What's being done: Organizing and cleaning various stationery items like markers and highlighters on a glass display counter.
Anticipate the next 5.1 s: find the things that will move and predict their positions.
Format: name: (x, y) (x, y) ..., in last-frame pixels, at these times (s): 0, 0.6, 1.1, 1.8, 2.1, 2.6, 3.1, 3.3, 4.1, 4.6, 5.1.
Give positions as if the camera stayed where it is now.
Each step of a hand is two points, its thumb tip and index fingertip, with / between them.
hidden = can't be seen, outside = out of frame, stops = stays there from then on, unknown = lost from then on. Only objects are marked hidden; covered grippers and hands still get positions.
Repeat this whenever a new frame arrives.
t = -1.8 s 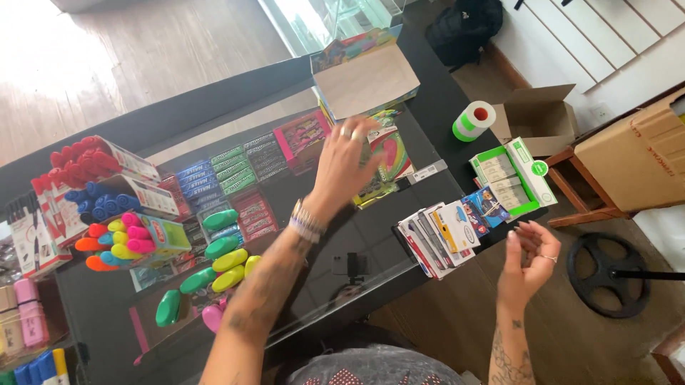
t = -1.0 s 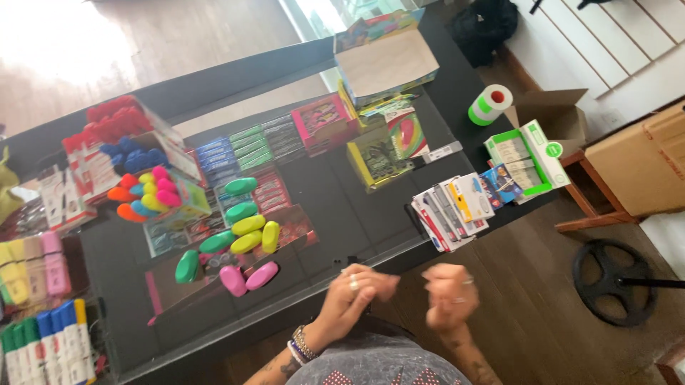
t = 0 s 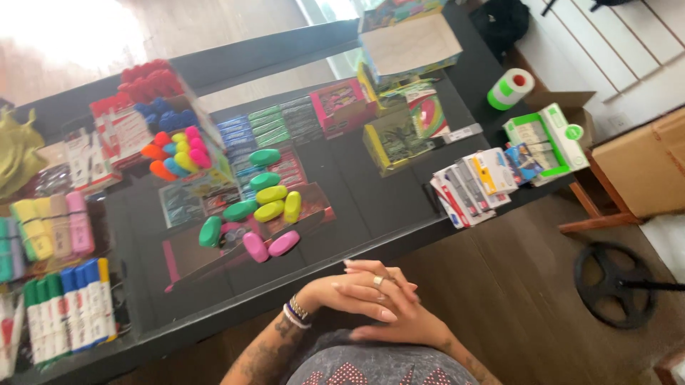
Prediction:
yellow cleaning cloth: (17, 153) (17, 153) (17, 153) (17, 153) (17, 153) (17, 153) (17, 153) (17, 153) outside outside (295, 256)
small dark spray bottle: hidden outside outside outside outside outside (114, 263) (168, 255) (209, 287) (189, 309) (375, 271)
left hand: (392, 317)/(411, 313) (281, 294)/(309, 282) (249, 307)/(252, 304) (37, 249)/(15, 237) outside outside (95, 269)/(51, 284) (104, 242)/(79, 205) outside outside (266, 244)/(283, 221)
right hand: (355, 336)/(341, 291) (359, 281)/(388, 232) (347, 227)/(363, 205) (354, 225)/(358, 215) (357, 226)/(363, 215) (352, 226)/(358, 214) (185, 269)/(191, 238) (180, 269)/(186, 241) (224, 278)/(226, 252) (214, 313)/(222, 250) (362, 256)/(361, 233)

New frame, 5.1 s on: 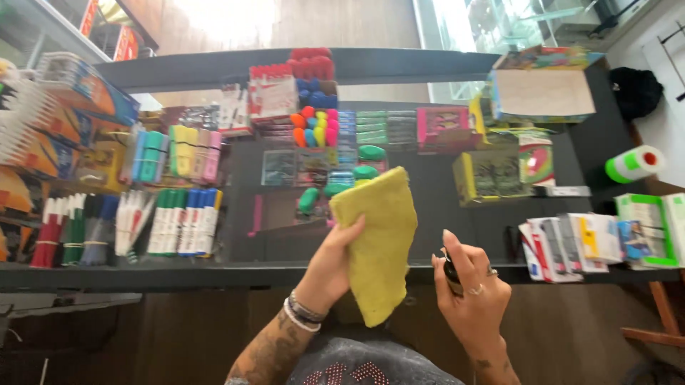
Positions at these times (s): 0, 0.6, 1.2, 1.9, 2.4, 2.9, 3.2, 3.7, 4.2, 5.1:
yellow cleaning cloth: (379, 237) (453, 230) (450, 205) (300, 258) (292, 261) (280, 267) (269, 272) (256, 271) (217, 271) (270, 255)
small dark spray bottle: (454, 272) (497, 250) (536, 229) (630, 87) (612, 84) (607, 96) stops
open colorful cardboard display box: (541, 90) (541, 90) (541, 90) (541, 90) (541, 90) (541, 90) (541, 90) (541, 90) (552, 92) (442, 107)
left hand: (363, 217)/(377, 205) (432, 202)/(442, 193) (416, 181)/(434, 174) (258, 255)/(278, 253) unknown
right hand: (437, 258)/(447, 237) (489, 239)/(486, 219) (504, 224)/(536, 202) (599, 93)/(652, 76) (589, 94)/(623, 82) (627, 78)/(673, 62) (490, 217)/(497, 183) (335, 212)/(311, 197) (498, 133)/(520, 107) (415, 148)/(410, 131)

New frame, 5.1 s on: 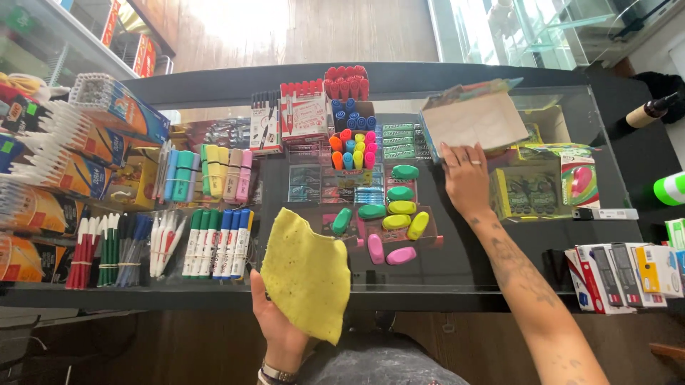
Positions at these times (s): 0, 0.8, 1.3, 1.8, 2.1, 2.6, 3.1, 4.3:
yellow cleaning cloth: (306, 274) (328, 283) (445, 280) (432, 296) (437, 290) (392, 292) (309, 308) (295, 296)
open colorful cardboard display box: (474, 120) (460, 98) stops
green highlighter: (405, 172) (420, 168) (431, 294) (426, 294) (428, 283) (432, 266) (347, 211) (320, 207)
green highlighter: (341, 220) (341, 220) (341, 220) (341, 220) (341, 220) (341, 220) (341, 220) (331, 266)
left hand: (255, 273)/(292, 251) (266, 292)/(309, 264) (419, 294)/(435, 272) (411, 274)/(427, 267) (446, 299)/(436, 268) (373, 269)/(377, 271) (270, 294)/(280, 279) (273, 290)/(294, 258)
right hand: (445, 162)/(441, 144) (416, 182)/(420, 167) (420, 303)/(428, 285) (422, 301)/(427, 281) (431, 292)/(441, 275) (423, 278)/(427, 258) (343, 222)/(342, 205) (331, 282)/(329, 257)

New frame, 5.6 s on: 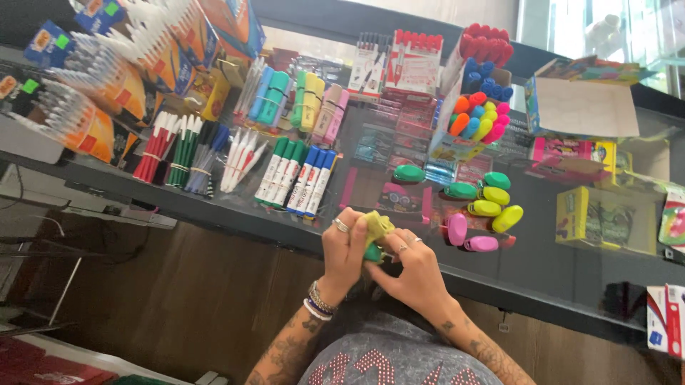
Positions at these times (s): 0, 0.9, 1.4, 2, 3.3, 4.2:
yellow cleaning cloth: (376, 228) (346, 233) (361, 231) (417, 230) (350, 234) (347, 235)
green highlighter: (372, 252) (407, 188) stops
green highlighter: (461, 190) (461, 190) (461, 192) hidden (405, 199) (406, 201)
green highlighter: (496, 181) (496, 181) (496, 181) (496, 181) (496, 181) (483, 187)
left hand: (363, 219)/(369, 231) (314, 207)/(331, 216) (330, 220)/(349, 203) (430, 294)/(441, 232) (317, 227)/(331, 221) (356, 238)/(360, 216)
right hand: (364, 264)/(377, 249) (414, 200)/(422, 181) (456, 204)/(463, 188) (411, 245)/(411, 233) (415, 212)/(419, 195) (481, 204)/(488, 186)

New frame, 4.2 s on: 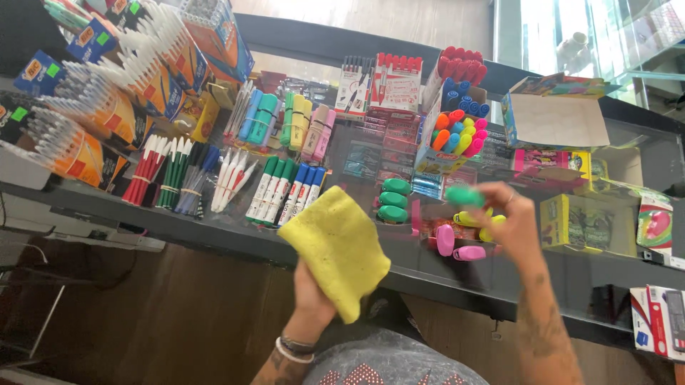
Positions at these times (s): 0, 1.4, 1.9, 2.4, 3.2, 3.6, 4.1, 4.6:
yellow cleaning cloth: (336, 248) (311, 239) (299, 242) (276, 257) (312, 249) (378, 248) (380, 247) (312, 244)
green highlighter: (464, 197) (388, 235) (392, 226) stops
pink highlighter: (445, 240) (445, 240) (445, 240) (445, 240) (437, 239) (406, 264) (382, 276) (390, 252)
left hand: (344, 250)/(348, 228) (281, 220)/(302, 224) (272, 233)/(301, 228) (242, 249)/(279, 239) (277, 252)/(302, 227) (395, 279)/(393, 240) (371, 246)/(378, 245) (291, 231)/(297, 220)
right hand: (464, 213)/(470, 196) (390, 246)/(397, 230) (408, 251)/(415, 235) (358, 281)/(362, 251) (429, 242)/(449, 241) (404, 277)/(413, 263) (378, 284)/(383, 267) (391, 264)/(395, 247)

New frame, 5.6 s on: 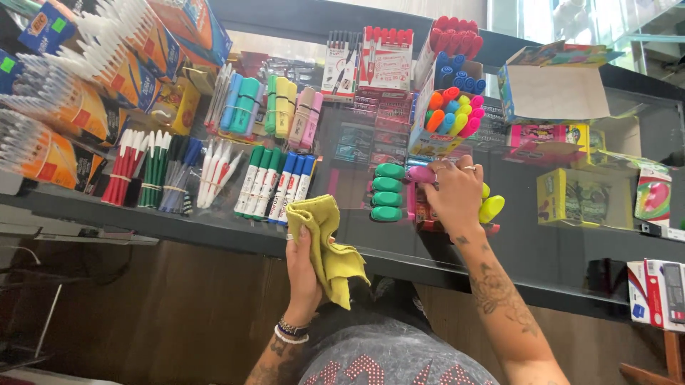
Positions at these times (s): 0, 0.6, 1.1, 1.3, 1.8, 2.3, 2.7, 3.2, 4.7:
yellow cleaning cloth: (326, 244) (345, 228) (416, 255) (399, 249) (356, 251) (312, 245) (324, 241) (337, 244) (425, 253)
pink highlighter: hidden (458, 238) (420, 263) (402, 275) (419, 250) (422, 197) stops
left hand: (302, 225)/(317, 226) (341, 234)/(355, 215) (415, 267)/(414, 254) (392, 249)/(397, 251) (336, 236)/(345, 232) (285, 232)/(299, 239) (297, 228)/(320, 227) (300, 242)/(321, 230) (406, 265)/(432, 244)
right hand: (423, 187)/(432, 174) (454, 251)/(460, 233) (405, 274)/(412, 264) (392, 278)/(397, 265) (417, 261)/(415, 248) (425, 207)/(426, 192) (474, 215)/(491, 182) (460, 221)/(469, 205) (418, 277)/(423, 240)

